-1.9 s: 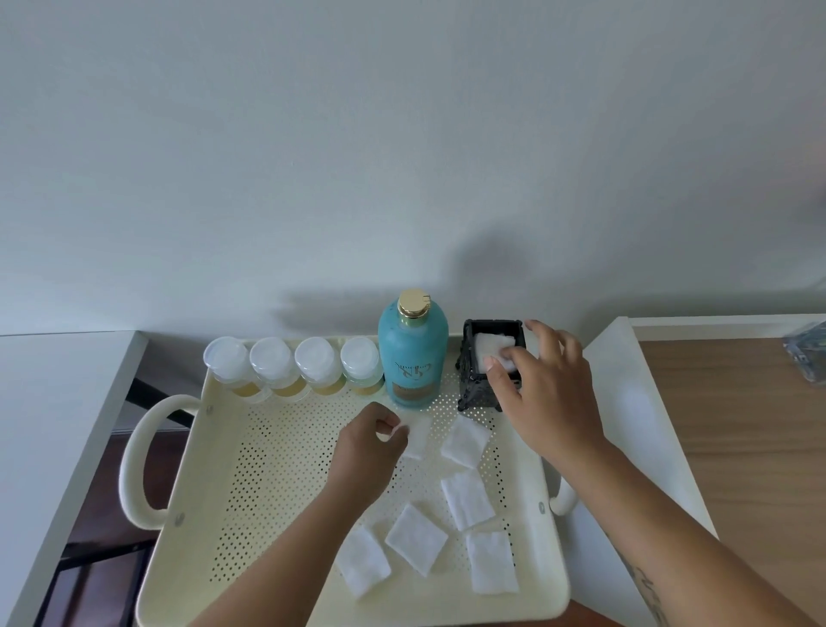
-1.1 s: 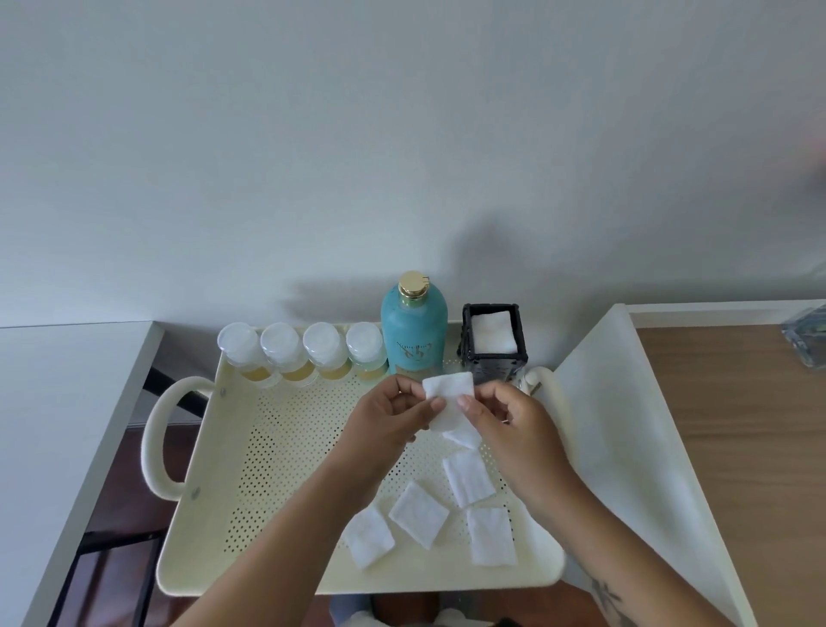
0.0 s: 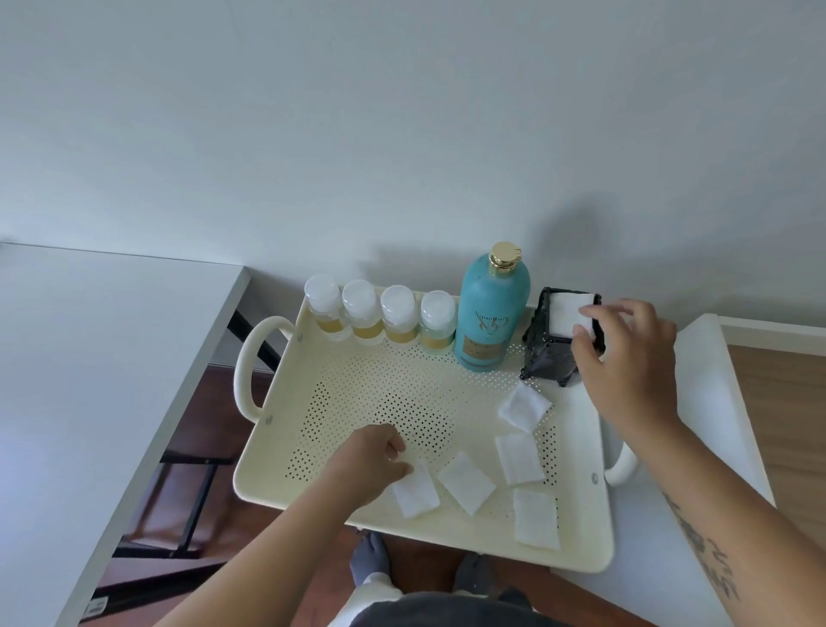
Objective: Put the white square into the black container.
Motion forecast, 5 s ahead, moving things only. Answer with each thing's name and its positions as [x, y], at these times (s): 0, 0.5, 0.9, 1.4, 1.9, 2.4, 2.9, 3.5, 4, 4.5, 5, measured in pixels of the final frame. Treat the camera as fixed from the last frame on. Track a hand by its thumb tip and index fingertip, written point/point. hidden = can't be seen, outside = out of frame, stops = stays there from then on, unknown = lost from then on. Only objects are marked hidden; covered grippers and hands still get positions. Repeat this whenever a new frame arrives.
white square cotton pad: [416, 490] [416, 495] [459, 430] [528, 392] [582, 311] [573, 314] [570, 317] [578, 307] [578, 307] hidden hidden
white square cotton pad: [466, 482] [466, 482] [466, 482] [466, 482] [466, 482] [472, 484] [490, 426] [541, 356] [575, 336] [574, 314] [573, 317]
left hand: [408, 464]/[402, 449] [408, 471]/[406, 467] [447, 407]/[438, 406] [514, 378]/[507, 369] [462, 450]/[454, 436] [460, 461]/[458, 451] [473, 410]/[468, 407] [526, 338]/[531, 336] [537, 357]/[539, 347] [510, 430]/[504, 418] [503, 437]/[499, 431]
right hand: [583, 332]/[586, 316] [567, 334]/[577, 338] [578, 336]/[578, 337] [535, 386]/[534, 395] [601, 306]/[599, 319] [598, 321]/[607, 314] [572, 336]/[578, 333] [578, 327]/[573, 331] [589, 328]/[588, 338] [593, 311]/[602, 304] [579, 343]/[581, 339]

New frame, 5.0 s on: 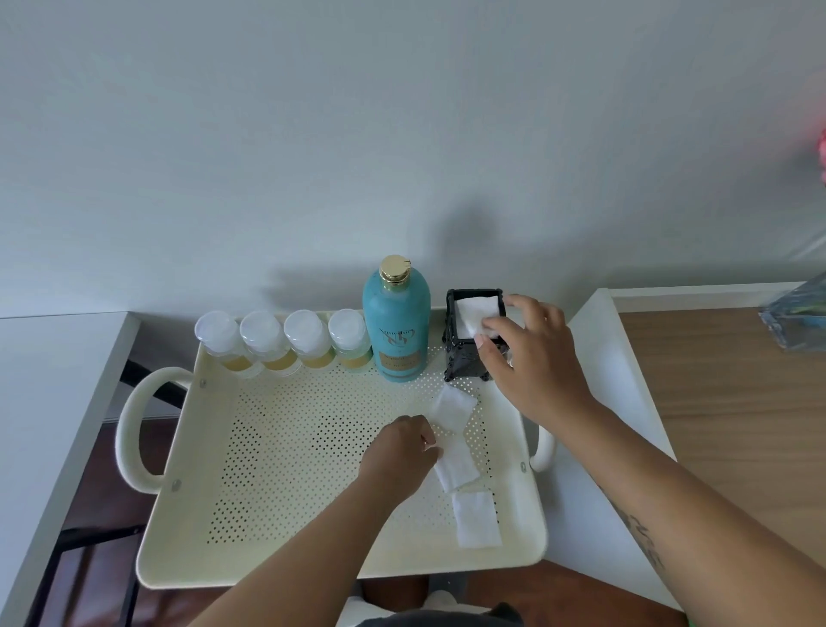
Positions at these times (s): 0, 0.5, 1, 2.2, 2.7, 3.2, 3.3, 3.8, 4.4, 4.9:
white square cotton pad: [454, 463] [428, 451] [432, 416] [481, 314] [476, 315] [476, 318] [475, 318] [474, 314] [478, 312] hidden
white square cotton pad: [476, 518] [476, 518] [476, 518] [476, 518] [472, 517] [439, 436] [438, 416] [437, 388] [456, 365] [478, 309]
left hand: [435, 445]/[431, 439] [409, 432]/[405, 431] [420, 395]/[424, 393] [465, 495]/[456, 478] [460, 494]/[458, 486] [428, 422]/[421, 423] [425, 406]/[420, 406] [427, 377]/[424, 379] [439, 354]/[438, 355] [432, 412]/[432, 389]
right hand: [486, 341]/[488, 335] [484, 333]/[478, 330] [480, 344]/[476, 330] [500, 299]/[508, 304] [489, 336]/[480, 335] [479, 348]/[479, 336] [479, 348]/[479, 337] [475, 335]/[481, 324] [470, 351]/[472, 353] [494, 292]/[495, 299]

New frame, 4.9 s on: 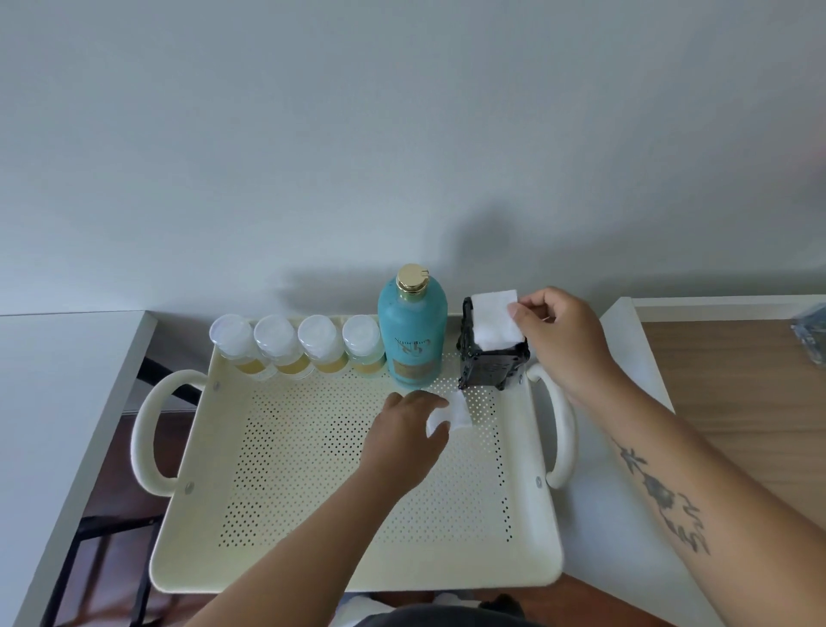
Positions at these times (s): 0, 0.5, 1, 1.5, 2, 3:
white square cotton pad: [450, 411] [438, 429] [438, 435] [428, 426] [429, 399] [491, 323]
left hand: [446, 422]/[446, 398] [433, 454]/[433, 427] [432, 434]/[426, 409] [417, 424]/[413, 419] [426, 401]/[428, 401] [367, 446]/[350, 409]
right hand: [513, 302]/[514, 309] [509, 338]/[503, 325] [488, 356]/[493, 346] [488, 354]/[495, 336] [476, 381]/[483, 360] [506, 307]/[506, 311]

